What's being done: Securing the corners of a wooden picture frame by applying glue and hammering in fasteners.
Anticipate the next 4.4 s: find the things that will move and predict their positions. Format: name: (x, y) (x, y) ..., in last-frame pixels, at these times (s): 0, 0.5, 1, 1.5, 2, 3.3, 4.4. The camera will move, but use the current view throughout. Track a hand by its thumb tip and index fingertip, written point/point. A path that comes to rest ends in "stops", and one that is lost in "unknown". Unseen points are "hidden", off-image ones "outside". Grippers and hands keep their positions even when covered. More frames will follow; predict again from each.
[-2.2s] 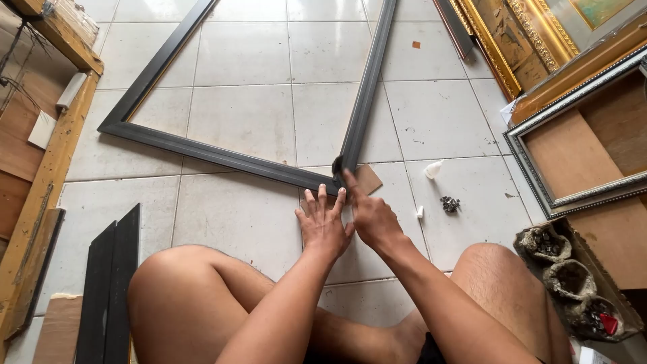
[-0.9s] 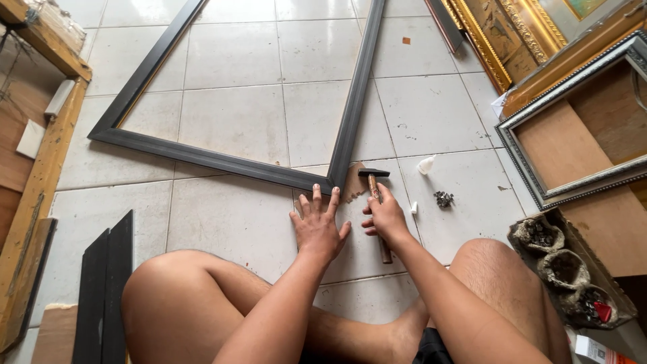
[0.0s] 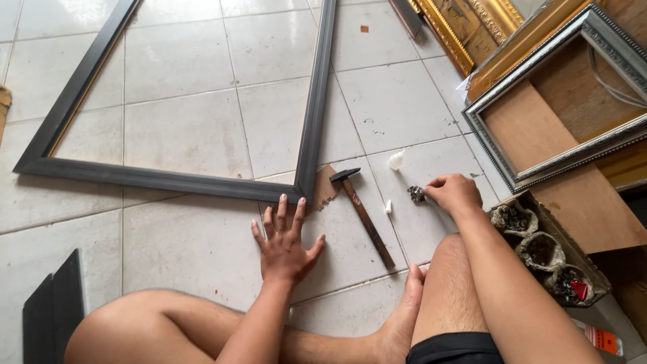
wooden-handled hammer: (363, 215) (363, 215) (363, 215) (363, 215) (363, 215) (328, 215) (323, 215)
small metal fastener: hidden (413, 189) (297, 188) (297, 192) stops
left hand: (321, 238)/(303, 201) (310, 239)/(291, 206) (312, 241)/(291, 204) (312, 243)/(291, 207) (312, 243)/(291, 207) (312, 244)/(298, 216) (319, 249)/(305, 215)
right hand: (427, 191)/(428, 189) (421, 187)/(422, 187) (303, 187)/(296, 185) (301, 194)/(297, 189) (301, 192)/(297, 188) (325, 223)/(312, 193) (319, 221)/(303, 193)

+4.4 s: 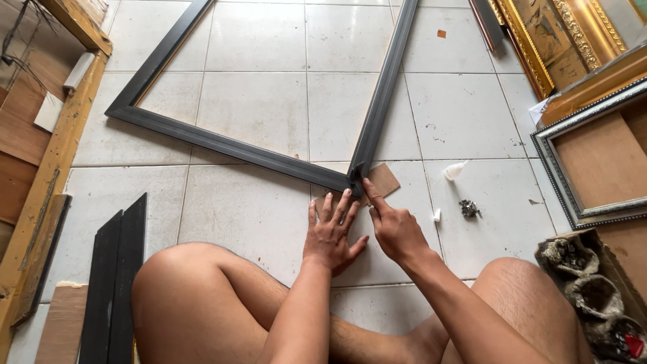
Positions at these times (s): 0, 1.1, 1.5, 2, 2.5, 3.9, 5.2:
wooden-handled hammer: (378, 206) (386, 202) (382, 204) (382, 203) (381, 202) (376, 211) (407, 221)
right hand: (374, 211)/(363, 181) (377, 204)/(373, 172) (372, 206)/(367, 176) (374, 207)/(370, 176) (374, 207)/(367, 176) (369, 217)/(362, 186) (479, 218)/(481, 203)

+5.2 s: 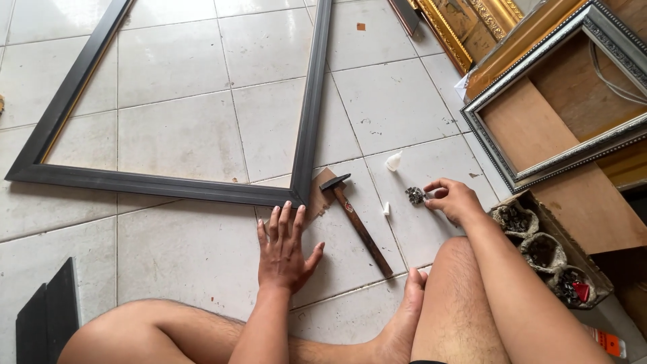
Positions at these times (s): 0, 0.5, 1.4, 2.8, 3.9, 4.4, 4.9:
wooden-handled hammer: (357, 222) (357, 222) (357, 222) (347, 210) (331, 213) stops
small metal fastener: (425, 200) (436, 193) (287, 200) (289, 209) stops
left hand: (321, 244)/(303, 209) (318, 240)/(290, 206) (315, 242)/(287, 205) (316, 243)/(289, 208) (315, 244)/(291, 208) (314, 242)/(289, 205) (312, 244)/(285, 204)
right hand: (426, 206)/(425, 191) (440, 193)/(440, 189) (300, 199)/(295, 198) (342, 216)/(340, 198) (323, 216)/(309, 184) (323, 216)/(311, 184) (320, 218)/(306, 187)

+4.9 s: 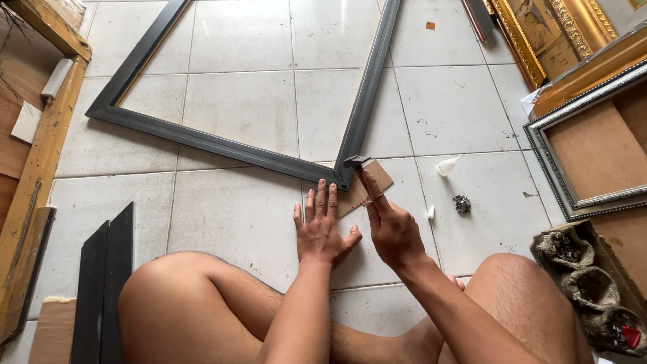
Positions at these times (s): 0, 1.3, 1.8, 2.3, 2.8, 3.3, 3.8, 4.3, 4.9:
black wooden picture frame: (214, 145) (214, 145) (214, 145) (214, 145) (214, 145) (204, 138) (221, 134) (305, 117) (356, 93)
wooden-handled hammer: (379, 202) (372, 209) (375, 206) (385, 248) (376, 260) (338, 295) stops
left hand: (354, 230)/(333, 186) (350, 229)/(333, 187) (350, 227)/(334, 186) (352, 229)/(335, 186) (314, 190)/(306, 182) (238, 104)/(250, 111) (236, 100)/(242, 106) (221, 103)/(227, 106) (261, 143)/(251, 134)
right hand: (372, 204)/(364, 171) (367, 214)/(355, 183) (367, 210)/(358, 177) (369, 248)/(382, 250) (365, 272)/(358, 253) (298, 205)/(292, 202) (275, 159)/(260, 144) (357, 115)/(333, 101) (339, 139)/(325, 109)

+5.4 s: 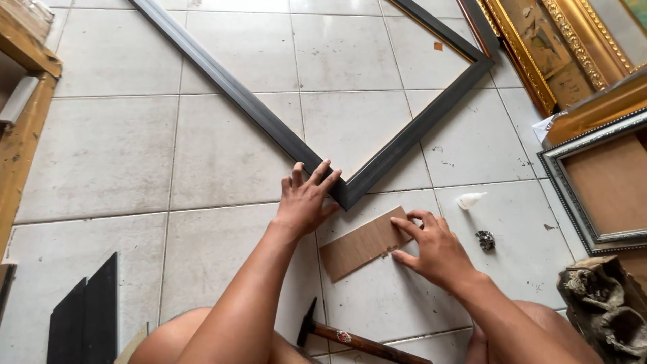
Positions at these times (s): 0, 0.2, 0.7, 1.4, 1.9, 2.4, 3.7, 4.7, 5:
black wooden picture frame: (425, 124) (428, 124) (435, 128) (437, 137) (432, 134) stops
wooden-handled hammer: (362, 344) (362, 344) (362, 344) (362, 344) (362, 344) (362, 344) (362, 344) (376, 296) (420, 227)
small plywood scrap: (366, 244) (359, 235) (360, 229) stops
small metal fastener: hidden hidden hidden hidden hidden (422, 209) (355, 211) stops
left hand: (335, 207)/(337, 174) (336, 208)/(341, 177) (345, 220)/(347, 195) (359, 221)/(363, 203) (355, 214)/(358, 212) (341, 248)/(360, 208) (333, 260)/(352, 232) (319, 248)/(337, 210) (325, 252)/(339, 208)
right hand: (397, 251)/(395, 220) (391, 252)/(390, 223) (389, 243)/(390, 217) (474, 229)/(473, 213) (490, 234)/(487, 229) (423, 216)/(421, 210) (379, 215)/(381, 200) (358, 310)/(353, 299) (394, 213)/(399, 201)

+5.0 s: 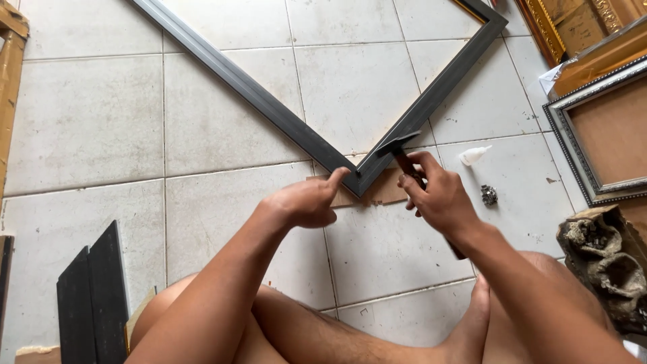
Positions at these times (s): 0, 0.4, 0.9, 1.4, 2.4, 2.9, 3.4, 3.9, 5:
wooden-handled hammer: (422, 192) (402, 187) (389, 196) (387, 196) (399, 181) (401, 180) (389, 198) (406, 213) (419, 249)
left hand: (327, 217)/(341, 174) (325, 227)/(356, 185) (337, 221)/(357, 189) (338, 220)/(356, 190) (339, 220)/(356, 190) (340, 221)/(356, 191) (339, 220)/(354, 191) (340, 217)/(357, 188) (354, 201)/(355, 203)
right hand: (399, 176)/(404, 163) (389, 181)/(387, 153) (378, 187)/(367, 163) (375, 189)/(364, 164) (384, 175)/(378, 144) (386, 176)/(383, 145) (376, 191)/(368, 166) (390, 184)/(392, 186) (491, 195)/(488, 189)

